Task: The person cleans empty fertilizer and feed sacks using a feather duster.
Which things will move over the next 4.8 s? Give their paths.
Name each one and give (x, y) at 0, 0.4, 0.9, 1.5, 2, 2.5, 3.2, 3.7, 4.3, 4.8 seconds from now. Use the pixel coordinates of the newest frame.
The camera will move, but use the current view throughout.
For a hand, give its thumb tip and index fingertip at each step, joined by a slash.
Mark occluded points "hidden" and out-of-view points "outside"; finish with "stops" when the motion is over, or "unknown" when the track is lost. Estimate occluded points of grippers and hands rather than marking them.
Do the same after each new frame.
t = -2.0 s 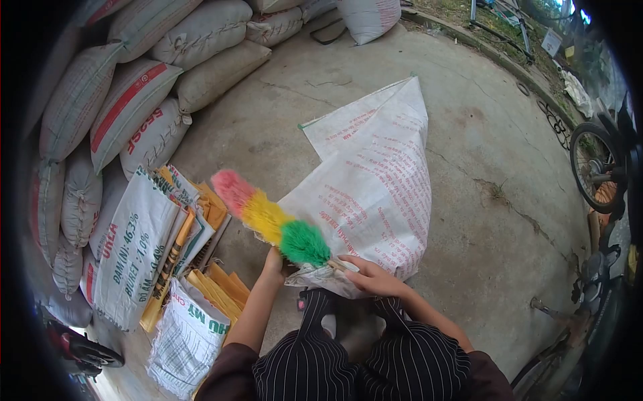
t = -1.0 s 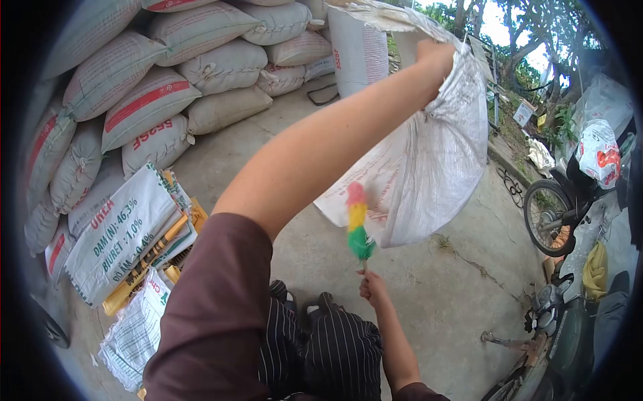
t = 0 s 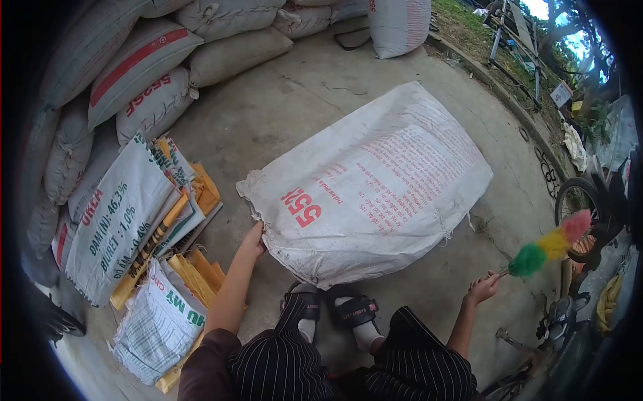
pink, yellow and green feather duster: (553, 245) (364, 220) (323, 258) (430, 191) (390, 198) (336, 174) (470, 178) (398, 275) (456, 239) (432, 180)
empty white 552F feed sack with red print: (377, 185) (371, 176) (348, 191) (347, 215) (352, 219) (353, 221) (348, 224) (359, 224) (358, 214) (198, 226)
left hand: (267, 219)/(275, 220) (341, 269)/(338, 265) (267, 268)/(264, 263) (242, 275)/(242, 273) (230, 266)/(227, 263) (234, 263)/(231, 263) (223, 257)/(217, 254) (239, 228)/(226, 228) (247, 157)/(244, 149) (404, 280)/(478, 300)
right hand: (497, 274)/(489, 272) (388, 278)/(386, 287) (378, 293)/(383, 297) (434, 249)/(431, 254) (422, 242)/(423, 245) (370, 232)/(373, 236) (479, 220)/(480, 225) (435, 305)/(438, 310) (479, 289)/(477, 303) (446, 195)/(442, 205)

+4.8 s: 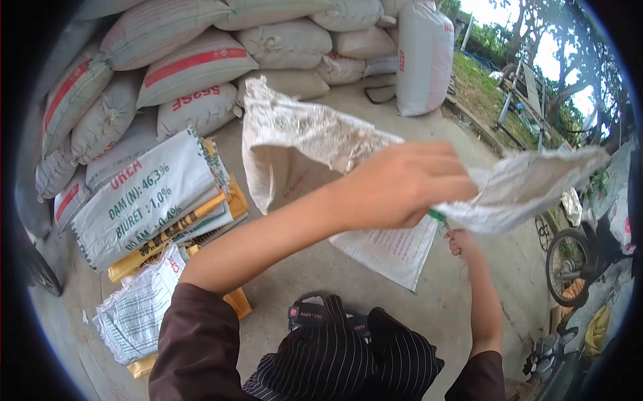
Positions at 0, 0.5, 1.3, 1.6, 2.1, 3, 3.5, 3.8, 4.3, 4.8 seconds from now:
pink, yellow and green feather duster: (435, 214) (444, 230) (454, 252) (431, 249) (500, 278) (477, 267) (397, 246) (342, 266) (365, 292) (300, 276)
empty white 552F feed sack with red print: (347, 165) (489, 206) (397, 231) (384, 221) (405, 243) (418, 195) (371, 242) (362, 248) stops
left hand: (433, 195)/(460, 191) (338, 258)/(381, 254) (313, 291)/(335, 291) (318, 283)/(332, 269) (308, 246)/(319, 231) (350, 116)/(368, 101) (277, 245)/(273, 242) (244, 250)/(242, 252) (243, 255)/(237, 256) (239, 254)/(238, 262)
right hand: (445, 225)/(442, 234) (551, 190)/(539, 190) (442, 266)/(425, 278) (401, 269)/(398, 278) (453, 299)/(451, 304) (438, 313)/(437, 319) (382, 307)/(381, 315) (377, 311)/(378, 316) (406, 316)/(409, 320) (357, 299)/(362, 301)

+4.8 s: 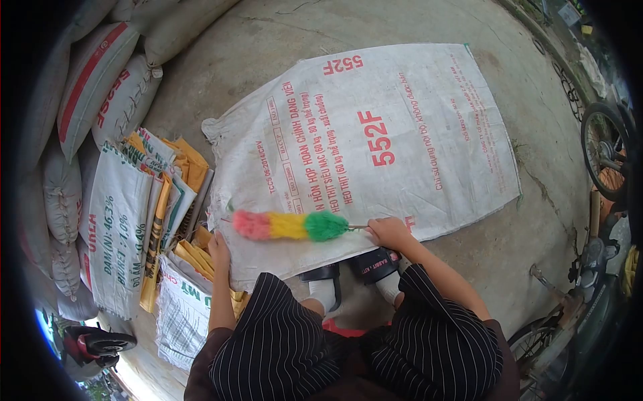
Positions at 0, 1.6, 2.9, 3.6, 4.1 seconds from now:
pink, yellow and green feather duster: (288, 226) (464, 86) (461, 142) (482, 192) (378, 226)
right hand: (369, 230)/(375, 229) (479, 144)/(478, 149) (490, 199)/(492, 203) (495, 249)/(496, 254) (447, 234)/(452, 236)

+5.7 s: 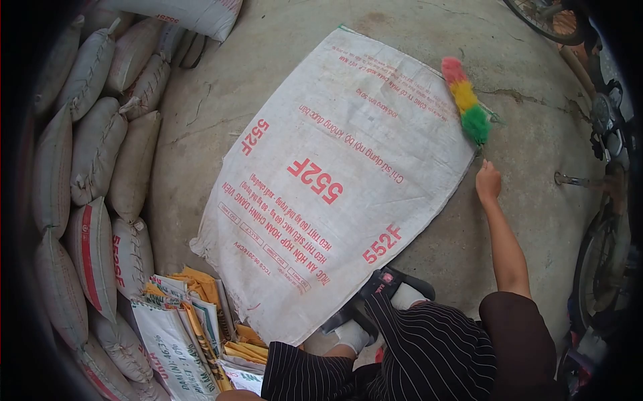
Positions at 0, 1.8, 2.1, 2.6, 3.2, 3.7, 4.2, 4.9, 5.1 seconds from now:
pink, yellow and green feather duster: hidden (427, 56) (258, 215) (398, 54) (264, 309) (299, 157) (212, 214) (277, 292) (295, 329)
empty white 552F feed sack with red print: (323, 178) (323, 178) (322, 181) (326, 184) (325, 188) (319, 193) (312, 198) (306, 200) (306, 200)

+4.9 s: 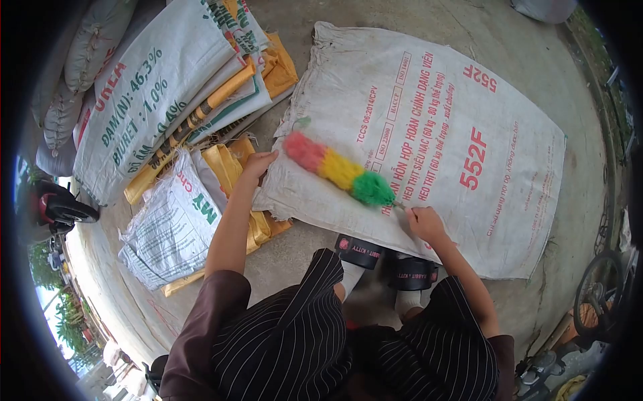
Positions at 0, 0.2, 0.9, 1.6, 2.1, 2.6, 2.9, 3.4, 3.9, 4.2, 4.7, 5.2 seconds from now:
pink, yellow and green feather duster: (341, 171) (321, 222) (412, 235) (410, 147) (430, 153) (414, 153) (429, 159) (406, 167) (416, 168) (404, 192) (408, 197) (407, 208)
empty white 552F feed sack with red print: (432, 148) (432, 149) (434, 149) (454, 161) stops
left hand: (278, 151)/(280, 158) (277, 150)/(276, 156) (285, 154)/(277, 158) (413, 197)/(409, 184) (436, 237)/(433, 219) (438, 200)/(435, 185) (440, 211)/(442, 210) (420, 168)/(426, 158) (422, 171)/(428, 171) (399, 116)/(404, 125) (368, 73)/(378, 74) (387, 105)/(398, 111)
right hand: (412, 207)/(417, 215) (403, 230)/(413, 237) (455, 276)/(457, 285) (448, 240)/(437, 255) (431, 249)/(423, 271) (427, 248)/(419, 270) (432, 254)/(425, 277) (423, 255)/(424, 279) (428, 260)/(430, 285) (422, 258)/(423, 280) (424, 258)/(425, 279) (420, 271)/(424, 291)

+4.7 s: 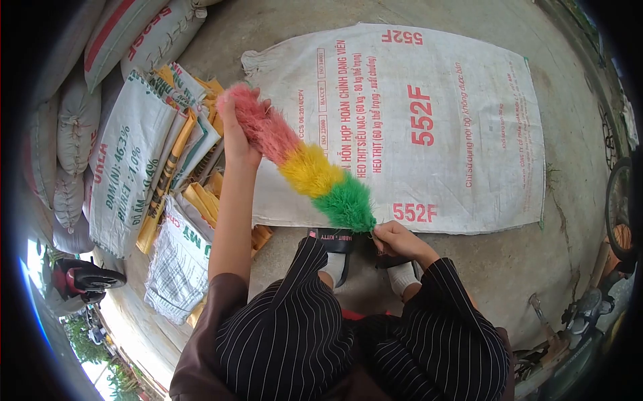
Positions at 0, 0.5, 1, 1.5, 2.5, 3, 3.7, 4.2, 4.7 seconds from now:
pink, yellow and green feather duster: (310, 170) (314, 180) (330, 135) (335, 136) (343, 132) (463, 143) (436, 167) (382, 134) (490, 107)
empty white 552F feed sack with red print: (392, 124) (392, 124) (392, 124) (392, 124) (392, 124) (392, 124) (393, 130) (368, 106) (387, 95)
left hand: (228, 93)/(245, 87) (253, 107)/(269, 105) (349, 158)/(347, 150) (376, 184)/(375, 175) (381, 187)/(380, 165) (280, 149)/(274, 144) (242, 171)/(247, 173) (148, 93)/(163, 73) (502, 83)/(481, 40)
right hand: (374, 226)/(384, 247) (374, 240)/(388, 260) (374, 208)/(367, 231) (382, 212)/(379, 234) (392, 214)/(386, 240) (448, 220)/(434, 232) (447, 234)/(437, 246) (418, 202)/(416, 212) (460, 201)/(442, 200)

